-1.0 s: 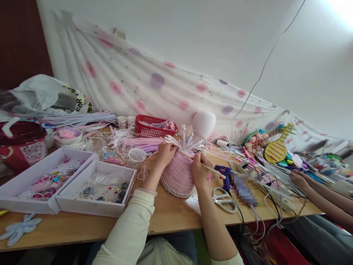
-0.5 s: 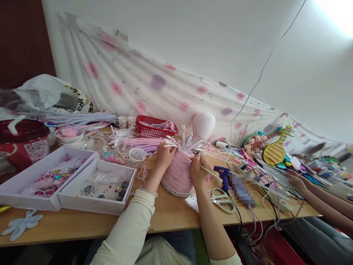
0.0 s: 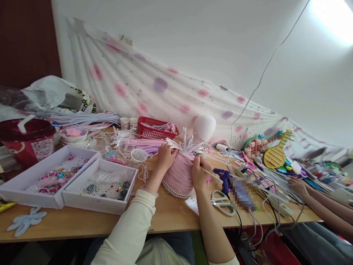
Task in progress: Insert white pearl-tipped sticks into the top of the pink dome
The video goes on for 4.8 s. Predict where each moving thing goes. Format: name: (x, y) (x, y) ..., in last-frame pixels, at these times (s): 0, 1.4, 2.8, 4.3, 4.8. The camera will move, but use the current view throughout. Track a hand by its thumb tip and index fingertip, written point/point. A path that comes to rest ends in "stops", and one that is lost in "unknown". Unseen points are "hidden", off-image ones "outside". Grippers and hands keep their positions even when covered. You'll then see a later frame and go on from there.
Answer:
long wooden stick: (210, 174) (211, 173) (217, 169) (218, 165) (217, 165)
left hand: (176, 149)/(177, 148) (176, 149)/(177, 148) (177, 142)/(176, 141) stops
right hand: (199, 158)/(198, 168) (199, 158)/(197, 167) (202, 152)/(197, 162) (206, 151)/(199, 159) (206, 152)/(200, 158)

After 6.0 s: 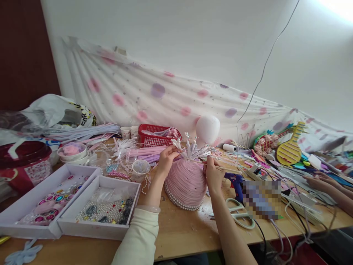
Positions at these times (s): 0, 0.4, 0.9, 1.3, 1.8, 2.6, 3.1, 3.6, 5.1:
long wooden stick: (225, 169) (225, 168) (229, 165) (227, 164) (226, 176) (225, 173) (224, 170) (224, 174) (221, 168)
left hand: (179, 154)/(180, 151) (181, 146)/(180, 148) (185, 142)/(185, 144) (184, 142)/(183, 144) (182, 144)/(180, 145) stops

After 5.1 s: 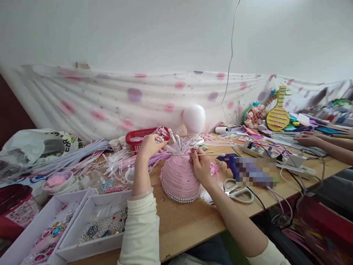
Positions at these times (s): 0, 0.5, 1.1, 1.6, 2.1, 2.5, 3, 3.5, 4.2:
left hand: (166, 143)/(165, 145) (165, 144)/(165, 146) (164, 145)/(165, 146) (161, 147)/(160, 151) (160, 148)/(162, 145) (161, 148)/(165, 146) (163, 146)/(164, 146) (161, 149)/(159, 146) (155, 158)/(157, 159)

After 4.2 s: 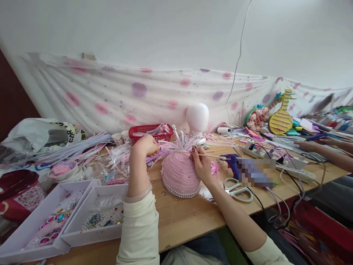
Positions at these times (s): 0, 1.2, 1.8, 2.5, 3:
long wooden stick: (210, 155) (209, 156) (209, 157) (215, 161) (212, 153)
left hand: (158, 153)/(160, 154) (162, 149)/(164, 152) (169, 145)/(172, 139) (170, 146)/(173, 145) unknown
right hand: (194, 149)/(193, 158) (194, 150)/(193, 158) (193, 151)/(192, 157) (199, 152)/(192, 153) (197, 148)/(193, 149)

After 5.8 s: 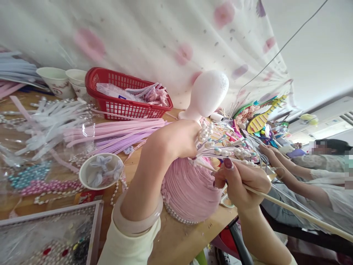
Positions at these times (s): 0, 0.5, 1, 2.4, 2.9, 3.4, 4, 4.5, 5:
long wooden stick: (281, 204) (260, 192) (245, 184) (236, 169) (237, 170) (236, 170) (242, 166) outside (250, 234)
bunch of white pearl-tipped sticks: hidden hidden (204, 147) (224, 160) (219, 157) (211, 154) (210, 153) (206, 157) (212, 156)

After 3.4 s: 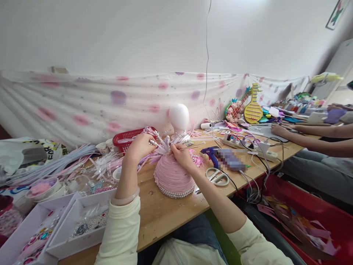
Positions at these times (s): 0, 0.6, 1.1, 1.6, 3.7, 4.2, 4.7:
pink pearl-trimmed dome: (174, 175) (172, 175) (174, 175) (174, 175) (170, 168) (176, 164) (171, 160)
long wooden stick: (190, 148) (189, 144) (227, 189) (223, 188) (185, 183) (202, 172) (197, 145)
bunch of white pearl-tipped sticks: (164, 144) (164, 144) (164, 146) (167, 145) (163, 141) (157, 139) hidden
left hand: (154, 146)/(156, 148) (152, 146)/(156, 146) (145, 160)/(150, 149) (158, 188)/(162, 186) (161, 147)/(163, 145) (159, 149)/(162, 151) (153, 151)/(159, 153)
right hand: (171, 146)/(171, 155) (171, 144)/(173, 154) (199, 163)/(196, 174) (204, 167)/(201, 163) (174, 177)/(183, 162) (185, 159)/(192, 153) (176, 139)/(174, 133)

